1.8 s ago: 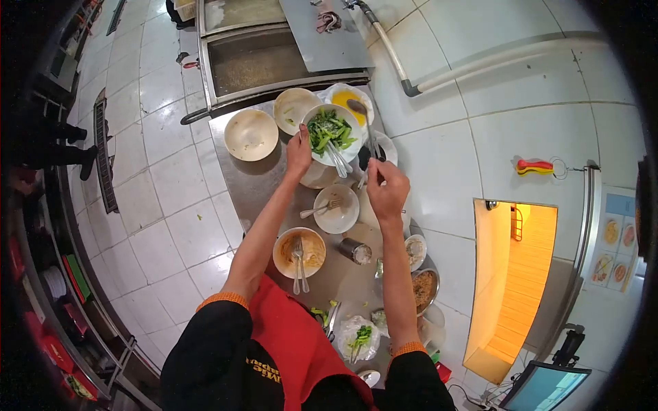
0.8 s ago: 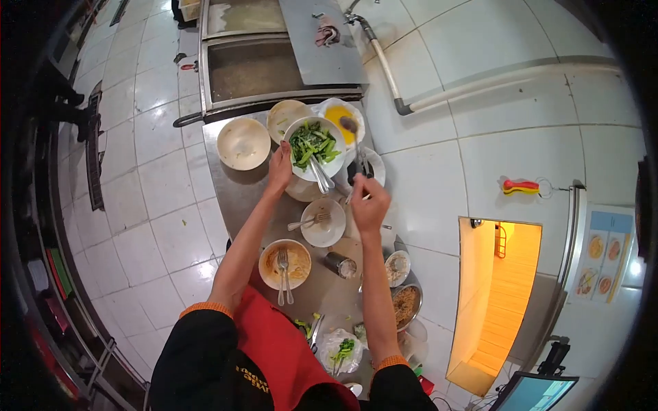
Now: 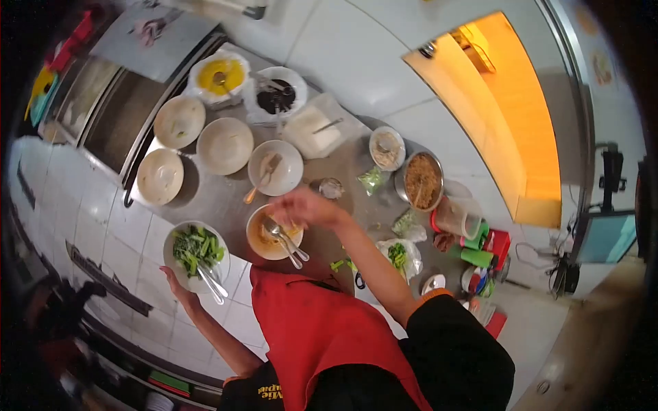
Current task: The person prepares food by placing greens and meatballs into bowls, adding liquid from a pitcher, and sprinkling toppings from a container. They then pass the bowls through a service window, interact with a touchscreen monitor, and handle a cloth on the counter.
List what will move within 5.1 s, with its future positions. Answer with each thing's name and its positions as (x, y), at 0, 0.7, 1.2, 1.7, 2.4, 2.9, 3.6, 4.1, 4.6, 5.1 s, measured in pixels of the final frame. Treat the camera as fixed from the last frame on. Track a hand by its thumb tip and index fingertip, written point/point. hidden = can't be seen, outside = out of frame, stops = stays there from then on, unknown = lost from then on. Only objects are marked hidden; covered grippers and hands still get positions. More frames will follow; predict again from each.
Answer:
white bowl of greens with cutlery: (196, 256) (321, 243) (276, 226) (357, 237) (413, 296) (409, 294) (416, 283) stops
green vegetable scraps: (342, 265) (342, 265) (342, 265) (342, 265) (342, 265) (342, 265) (348, 265) (336, 266) (323, 268) (362, 262)
left hand: (162, 265)/(169, 252) (285, 225)/(288, 219) (247, 223)/(249, 214) (344, 241)/(339, 227) (412, 298)/(405, 291) (401, 295)/(393, 292) (370, 271)/(372, 256) (366, 253)/(359, 253) (354, 268)/(346, 273) (393, 268)/(389, 274)
right hand: (278, 211)/(270, 210) (351, 249)/(350, 242) (328, 281)/(329, 274) (414, 287)/(403, 278) (426, 304)/(411, 305) (422, 302)/(406, 300) (418, 312)/(412, 317) (417, 313)/(413, 315) (385, 222)/(385, 221) (384, 264)/(377, 260)

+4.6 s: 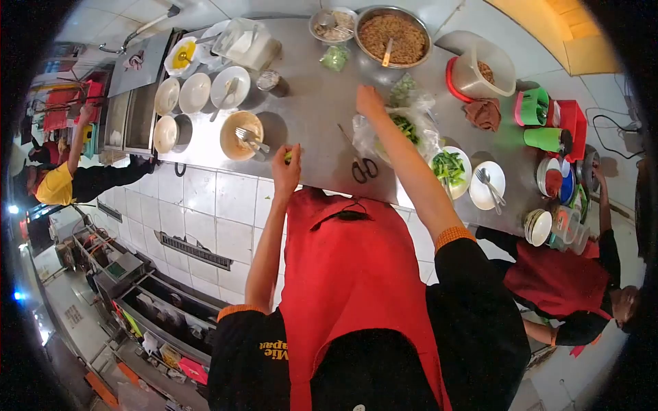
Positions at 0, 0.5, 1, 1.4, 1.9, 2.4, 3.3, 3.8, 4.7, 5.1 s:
green vegetable scraps: (288, 156) (309, 134) (358, 245) (385, 311) (344, 325) hidden hidden hidden hidden hidden
left hand: (298, 142)/(296, 151) (305, 118)/(307, 128) (375, 239)/(374, 232) (395, 333)/(398, 330) (388, 355)/(390, 353) (427, 327)/(427, 326) (378, 275)/(376, 269) (420, 228)/(417, 220) (440, 188)/(432, 194) (432, 178)/(426, 191)
right hand: (359, 94)/(361, 94) (336, 129)/(328, 127) (380, 221)/(378, 215) (404, 310)/(406, 303) (354, 337)/(357, 331) (408, 389)/(412, 379) (386, 320)/(386, 317) (426, 290)/(423, 285) (499, 219)/(489, 224) (498, 204)/(487, 221)

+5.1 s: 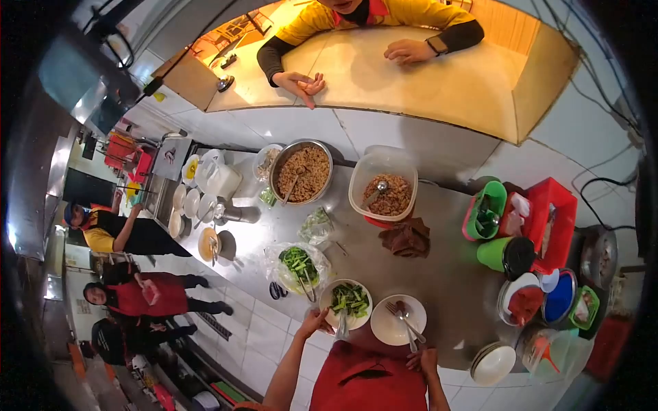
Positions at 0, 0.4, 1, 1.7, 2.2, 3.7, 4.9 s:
white bowl of greens with cutlery: (345, 304) (346, 304) (346, 304) (346, 303) (346, 319) (343, 313) (341, 307)
left hand: (327, 306)/(330, 317) (327, 301)/(330, 305) (324, 299)/(330, 308) (327, 299)/(340, 309) (324, 310)/(330, 314) (327, 311)/(332, 317) (330, 319)/(331, 312)
right hand: (425, 338)/(411, 355) (417, 347)/(411, 356) (411, 346)/(410, 354) (434, 386)/(432, 385) (506, 339)/(507, 325) (389, 345)/(391, 327) (607, 268)/(608, 261)

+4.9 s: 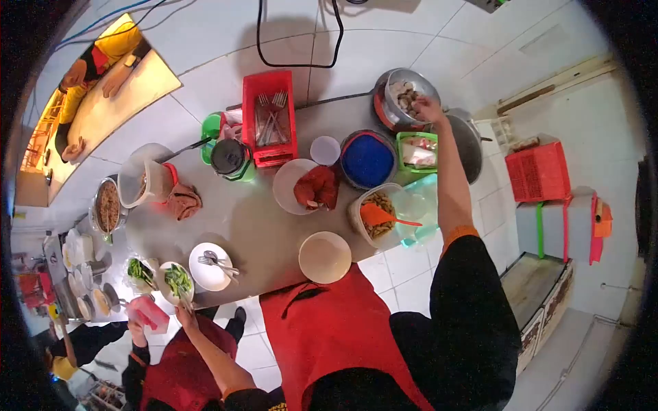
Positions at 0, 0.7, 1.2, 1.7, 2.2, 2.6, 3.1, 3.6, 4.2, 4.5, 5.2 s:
white bowl of greens with cutlery: (176, 283) (194, 307) (216, 253) (249, 235) (259, 235) (298, 193) (320, 178) (251, 239) (149, 312) (134, 324) (125, 314)
handful of meatballs: hidden hidden hidden hidden hidden (386, 94) (318, 177) (255, 232) (162, 300) (147, 312) (137, 304)
left hand: (179, 297)/(178, 292) (203, 328)/(208, 323) (213, 285)/(210, 279) (234, 267)/(229, 260) (243, 265)/(241, 256) (277, 222)/(275, 223) (298, 198)/(297, 196) (248, 259)/(246, 254) (172, 322)/(171, 317) (156, 332)/(155, 327) (144, 323)/(144, 320)
right hand: (412, 101)/(413, 95) (400, 99)/(398, 94) (394, 97)/(391, 94) (377, 92)/(374, 88) (371, 94)/(366, 90) (382, 90)/(374, 84) (342, 150)/(327, 135) (326, 200)/(312, 188) (168, 264)/(164, 261) (146, 245)/(147, 236) (139, 249)/(144, 251)

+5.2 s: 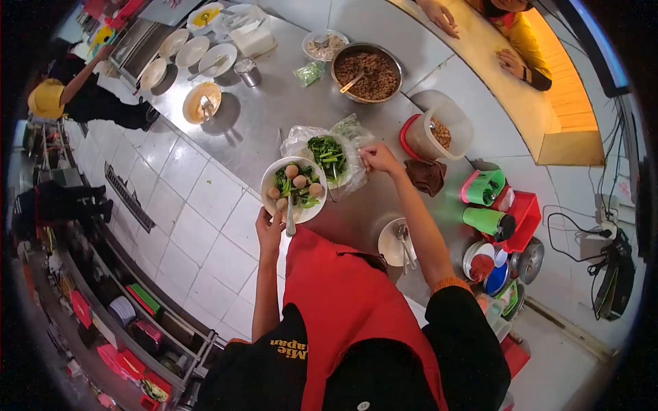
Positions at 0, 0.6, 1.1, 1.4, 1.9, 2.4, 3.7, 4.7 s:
white bowl of greens with cutlery: (294, 189) (334, 189) (348, 181) (334, 177) (287, 174) (407, 127) (508, 79) (508, 79)
handful of meatballs: (295, 183) (335, 184) (350, 177) (336, 173) (289, 167) (414, 124) hidden hidden
metal topping spoon: (357, 147) (389, 169) (379, 184) (380, 166) (367, 154) (376, 165) stops
small translucent plastic pitcher: (498, 329) (498, 329) (498, 329) (498, 329) (498, 329) (498, 329) (498, 329) (505, 343)
left hand: (279, 209)/(278, 202) (314, 201)/(312, 193) (329, 195)/(327, 189) (316, 193)/(313, 186) (277, 195)/(274, 188) (378, 133)/(378, 131) (479, 225)/(476, 215) (370, 345)/(368, 337)
right hand: (363, 150)/(365, 158) (402, 181)/(395, 183) (394, 201)/(389, 192) (389, 191)/(384, 186) (371, 158)/(367, 158) (436, 239)/(433, 234) (466, 337)/(466, 342) (505, 349)/(505, 350)

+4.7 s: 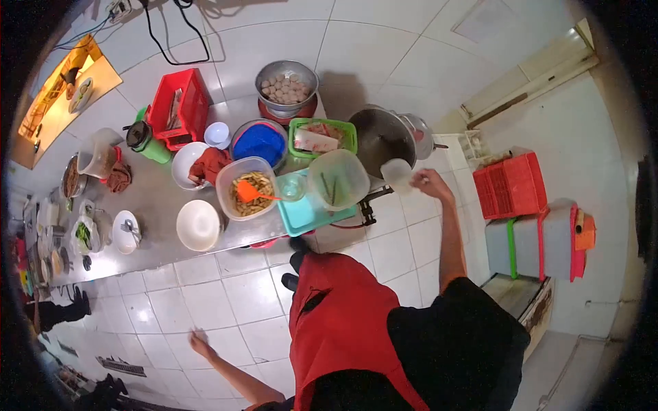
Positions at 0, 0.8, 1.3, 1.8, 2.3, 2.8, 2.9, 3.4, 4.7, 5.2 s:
small translucent plastic pitcher: (398, 175) (365, 143) (371, 159) (392, 111) (261, 81) (109, 100) (101, 96) (99, 77) (106, 69) (102, 71)
left hand: (196, 329)/(197, 323) (304, 308)/(301, 309) (382, 338)/(379, 340) (348, 339)/(343, 339) (163, 319)/(164, 314) (245, 387)/(247, 390) (254, 390)/(256, 391) (153, 327)/(154, 326) (119, 298)/(121, 298) (120, 288)/(123, 288)
right hand: (410, 181)/(415, 180) (373, 155)/(374, 153) (384, 158)/(383, 160) (406, 124)/(404, 120) (255, 85)/(258, 87) (94, 105)/(96, 108) (86, 101)/(88, 103) (78, 78)/(85, 75) (70, 79)/(76, 75) (66, 84)/(71, 81)

